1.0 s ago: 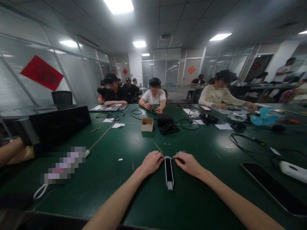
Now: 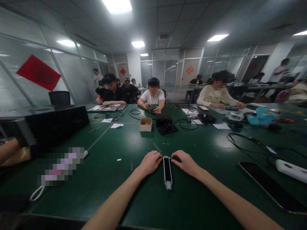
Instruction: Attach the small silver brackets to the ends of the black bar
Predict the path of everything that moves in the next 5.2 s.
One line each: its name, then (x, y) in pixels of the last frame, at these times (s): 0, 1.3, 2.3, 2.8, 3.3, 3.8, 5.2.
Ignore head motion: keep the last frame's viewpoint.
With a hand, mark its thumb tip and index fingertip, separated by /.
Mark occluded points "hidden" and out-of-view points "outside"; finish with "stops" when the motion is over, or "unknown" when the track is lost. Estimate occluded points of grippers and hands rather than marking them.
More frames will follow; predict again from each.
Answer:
right hand: (172, 161)/(171, 159) (186, 152)/(184, 152) (187, 152)/(187, 154) (188, 150)/(189, 153) (174, 158)/(174, 160) (174, 159)/(174, 161) (172, 160)/(170, 158)

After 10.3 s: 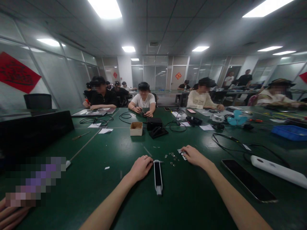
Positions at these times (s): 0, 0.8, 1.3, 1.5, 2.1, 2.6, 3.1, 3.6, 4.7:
right hand: (183, 154)/(181, 152) (174, 155)/(173, 157) (171, 155)/(169, 157) (166, 160)/(164, 161) (165, 161)/(162, 162) (164, 164)/(161, 162) stops

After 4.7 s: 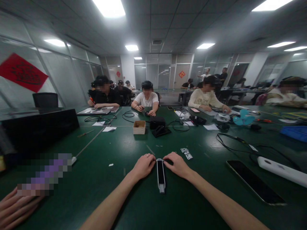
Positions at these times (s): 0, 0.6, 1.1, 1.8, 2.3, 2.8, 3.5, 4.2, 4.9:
right hand: (164, 162)/(163, 161) (165, 163)/(163, 161) (164, 163)/(162, 161) (183, 156)/(182, 157) (179, 158)/(179, 159) (169, 155)/(168, 158) (162, 160)/(161, 163) (167, 161)/(165, 162) (166, 161)/(165, 162)

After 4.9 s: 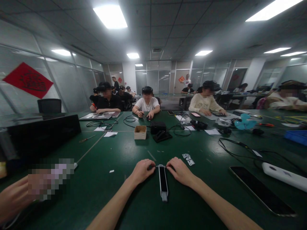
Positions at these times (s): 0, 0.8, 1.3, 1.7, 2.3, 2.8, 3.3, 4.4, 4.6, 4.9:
left hand: (153, 168)/(155, 168) (156, 168)/(159, 168) (155, 168)/(159, 168) (156, 168)/(158, 167) (155, 168)/(157, 168) (160, 169)/(161, 166) (161, 170)/(162, 169) (155, 169)/(156, 168) stops
right hand: (168, 167)/(167, 169) (167, 167)/(166, 168) (183, 161)/(183, 162) unknown

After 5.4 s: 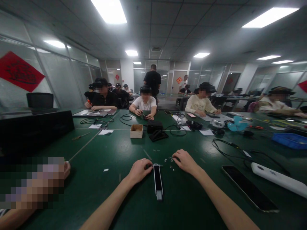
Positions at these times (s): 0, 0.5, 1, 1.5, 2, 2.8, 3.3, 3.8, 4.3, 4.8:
right hand: (174, 158)/(173, 158) (171, 159)/(171, 162) (160, 164)/(159, 167) (161, 163)/(159, 165) (165, 167)/(164, 166) (163, 166)/(162, 167) (163, 166)/(162, 167) (164, 166)/(162, 167) (167, 163)/(165, 163) (175, 157)/(173, 156)

